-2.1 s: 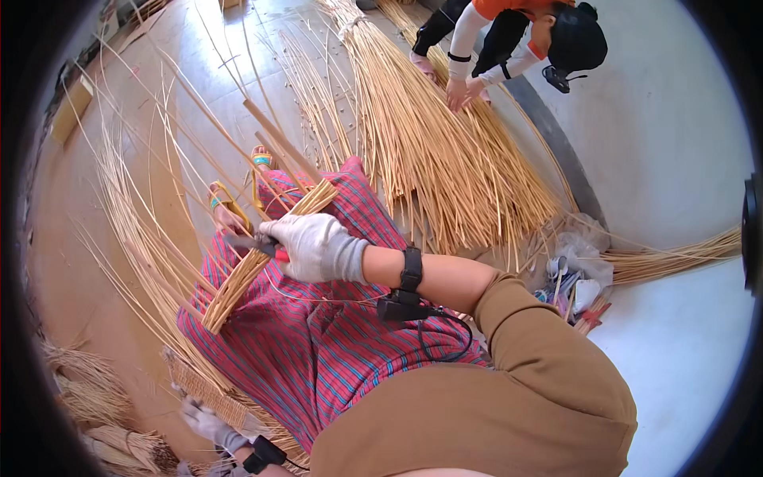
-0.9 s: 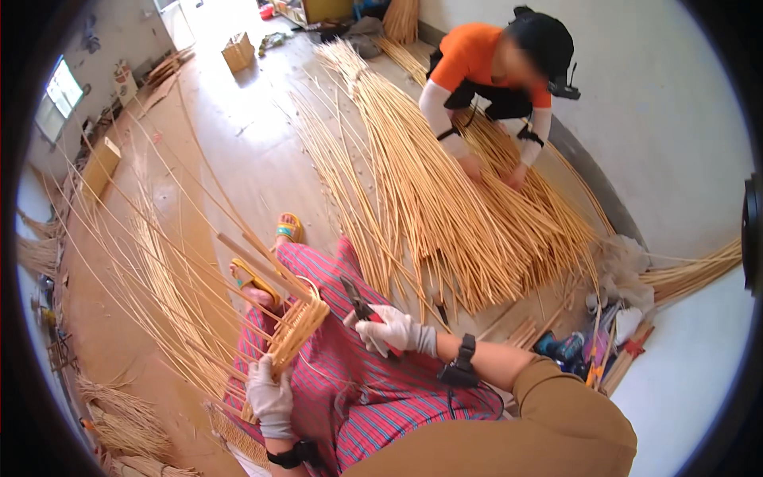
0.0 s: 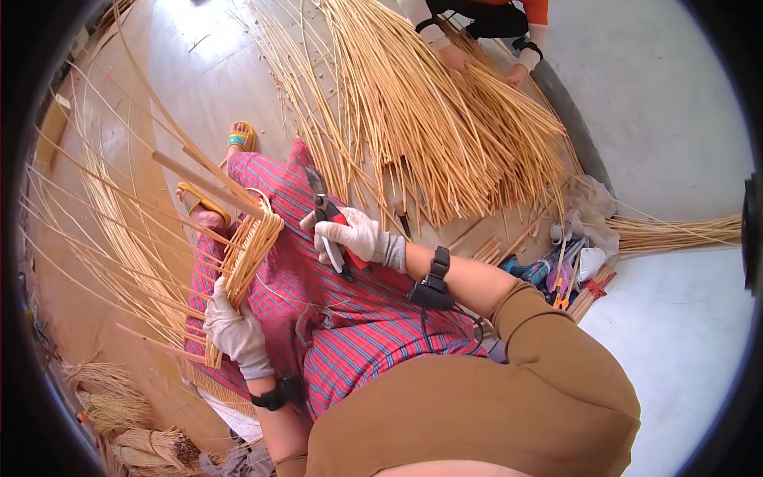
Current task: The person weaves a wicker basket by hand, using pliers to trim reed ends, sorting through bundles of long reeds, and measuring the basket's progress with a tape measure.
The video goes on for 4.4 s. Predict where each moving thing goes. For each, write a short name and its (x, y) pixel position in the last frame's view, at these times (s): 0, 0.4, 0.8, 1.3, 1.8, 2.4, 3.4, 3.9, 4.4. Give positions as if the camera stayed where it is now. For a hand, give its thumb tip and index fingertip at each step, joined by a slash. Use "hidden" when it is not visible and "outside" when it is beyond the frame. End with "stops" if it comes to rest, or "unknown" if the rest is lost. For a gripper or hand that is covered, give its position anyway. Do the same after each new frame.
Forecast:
red-handled cutting pliers: (328, 215) (328, 214) (333, 213) (380, 173) (401, 164) (413, 170) (385, 199) (394, 198) (390, 217)
left hand: (239, 298)/(218, 278) (239, 294)/(217, 275) (246, 294)/(221, 275) (244, 293)/(220, 276) (233, 312)/(216, 303) (229, 312)/(215, 308) (234, 300)/(216, 294) stops
right hand: (320, 225)/(307, 228) (319, 224)/(308, 226) (323, 218)/(311, 224) (366, 179)/(365, 181) (401, 174)/(414, 156) (412, 179)/(415, 182) (386, 210)/(392, 201) (392, 206)/(403, 190) (388, 221)/(393, 211)

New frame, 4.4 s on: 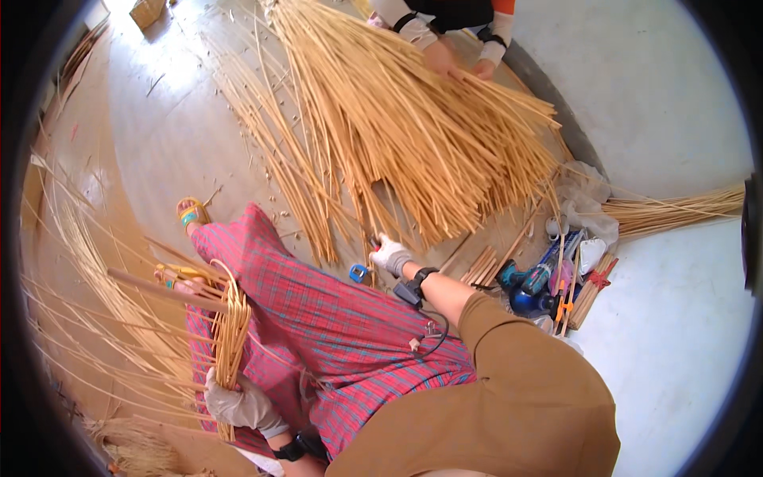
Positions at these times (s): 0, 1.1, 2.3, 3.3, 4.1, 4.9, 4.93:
unfinished wicker basket: (230, 343) (231, 342) (246, 399) (230, 355) (226, 340) stops
red-handled cutting pliers: (376, 246) (365, 184) (225, 321) (369, 192) (312, 205) (337, 208) (336, 209)
long thin reed: hidden hidden (195, 292) (278, 246) (280, 216) (269, 221) (264, 222)
left hand: (228, 373)/(210, 371) (228, 377)/(208, 381) (254, 420)/(240, 428) (259, 409)/(237, 401) (254, 421)/(235, 405) stops
right hand: (374, 251)/(378, 238) (359, 193)/(378, 172) (235, 356)/(225, 338) (365, 204)/(371, 199) (315, 215)/(320, 205) (339, 217)/(345, 208) (338, 220)/(345, 211)

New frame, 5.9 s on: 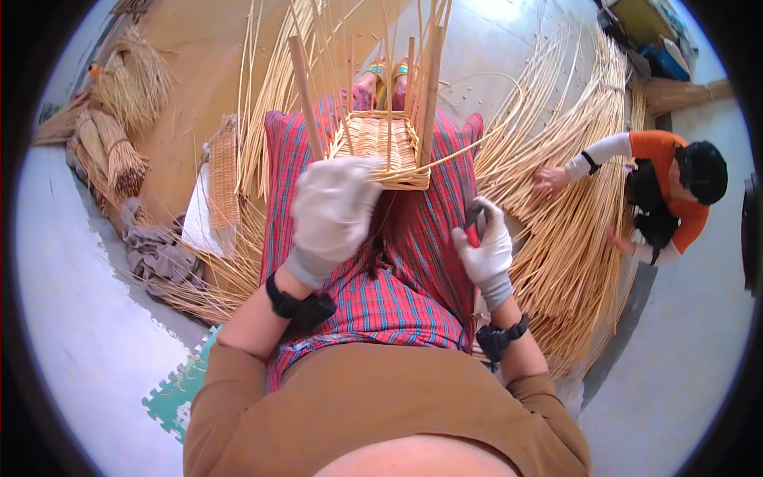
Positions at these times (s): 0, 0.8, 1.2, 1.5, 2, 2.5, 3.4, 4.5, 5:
unfinished wicker basket: (379, 149) (379, 149) (379, 149) (379, 149) (379, 149) (379, 149) (376, 143) (345, 143) (358, 141)
red-handled cutting pliers: (473, 227) (343, 197) (325, 195) (386, 228) (431, 254) (487, 211) (471, 246) hidden hidden
long thin reed: (495, 134) (468, 195) (463, 173) hidden hidden hidden hidden hidden hidden
left hand: (374, 187)/(376, 157) (396, 222)/(394, 213) (381, 204)/(382, 192) (279, 165)/(273, 141) (110, 267)/(109, 263) (205, 269)/(203, 268) (399, 166)/(407, 133) (272, 247)/(247, 218) (263, 233)/(238, 203)
right hand: (458, 231)/(480, 199) (407, 223)/(406, 198) (393, 211)/(395, 196) (395, 226)/(393, 189) (424, 275)/(439, 242) (481, 222)/(477, 212) (470, 242)/(470, 239) (529, 120)/(551, 103) (481, 214)/(493, 196)

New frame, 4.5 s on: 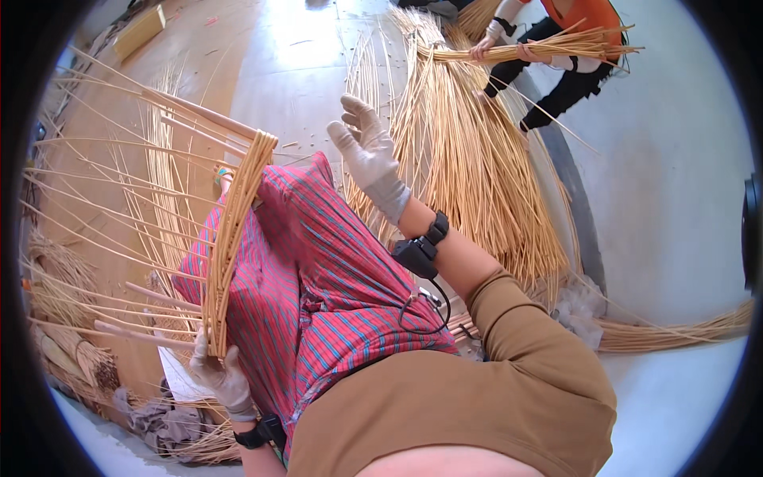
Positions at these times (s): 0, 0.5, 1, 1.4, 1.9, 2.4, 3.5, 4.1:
unfinished wicker basket: (232, 238) (240, 231) (252, 257) (270, 258) (261, 251) (263, 243) (261, 242) (265, 237)
long thin reed: hidden hidden hidden hidden (351, 42) (311, 75) (280, 82) hidden
left hand: (233, 350)/(201, 338) (219, 342)/(187, 329) (249, 366)/(222, 351) (261, 357)/(243, 345) (236, 313)/(224, 308) (230, 302)/(217, 296) (333, 233)/(340, 212) (314, 199)/(307, 192)
right hand: (332, 127)/(344, 102) (357, 218)/(359, 199) (269, 170)/(277, 137) (319, 175)/(318, 175) (333, 205)/(330, 202) (331, 199)/(325, 200) (263, 107)/(262, 108) (285, 167)/(273, 122)

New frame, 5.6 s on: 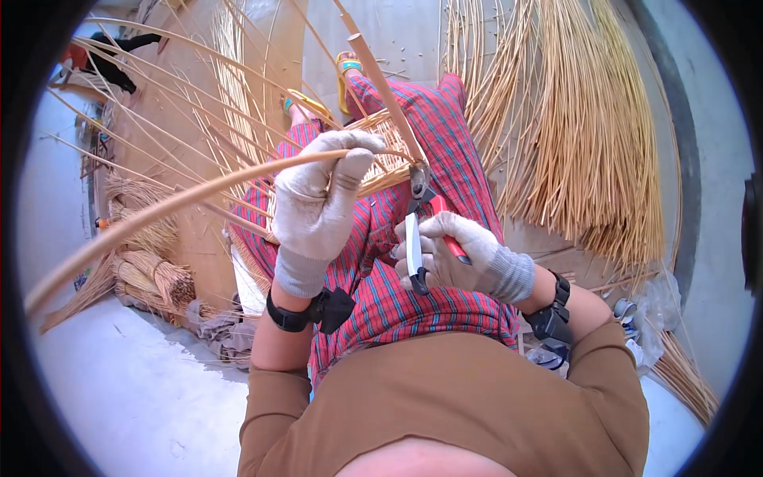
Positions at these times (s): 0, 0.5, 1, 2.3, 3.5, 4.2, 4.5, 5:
unfinished wicker basket: (364, 155) (364, 155) (364, 155) (364, 155) (364, 155) (350, 190) (347, 193) (348, 187)
red-handled cutting pliers: (424, 212) (400, 224) (409, 230) (392, 253) (408, 214) (468, 119) (461, 124) (522, 253)
long thin reed: (215, 187) (285, 255) (145, 151) (355, 91) (290, 102) hidden hidden hidden
left hand: (364, 153)/(374, 147) (396, 180)/(401, 172) (207, 156)/(234, 149) (372, 159)/(360, 153) (341, 143)/(356, 139) (399, 234)/(408, 208) (397, 237)/(403, 213) (376, 208)/(375, 174)
right hand: (423, 222)/(400, 233) (376, 213)/(374, 221) (407, 262)/(401, 252) (432, 237)/(409, 265) (409, 246)/(413, 218) (458, 136)/(457, 141) (457, 145)/(468, 139) (477, 172)/(482, 155)

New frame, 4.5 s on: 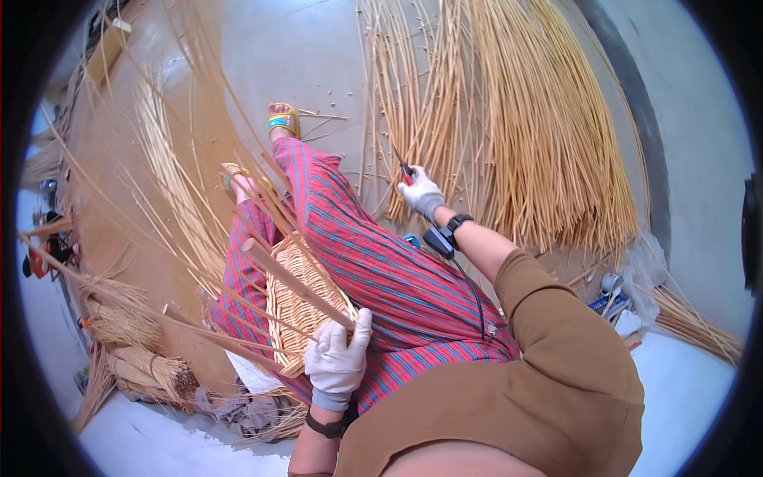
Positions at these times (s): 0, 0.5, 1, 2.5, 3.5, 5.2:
unfinished wicker basket: (304, 301) (301, 301) (305, 294) (321, 242) (327, 220) (327, 220)
red-handled cutting pliers: (405, 171) (495, 280) stops
large tied bundle of reeds: (536, 125) (536, 125) (536, 125) (536, 125) (536, 125) (478, 79)
left hand: (367, 331)/(367, 311) (337, 313)/(326, 288) (337, 319)/(322, 295) (283, 318)/(266, 302) (454, 303)/(472, 288) (451, 305)/(480, 296)
right hand: (405, 184)/(416, 172) (433, 209)/(435, 188) (469, 170)/(470, 165) (387, 192)/(406, 140) (587, 160)/(602, 162) (547, 113)/(552, 117)

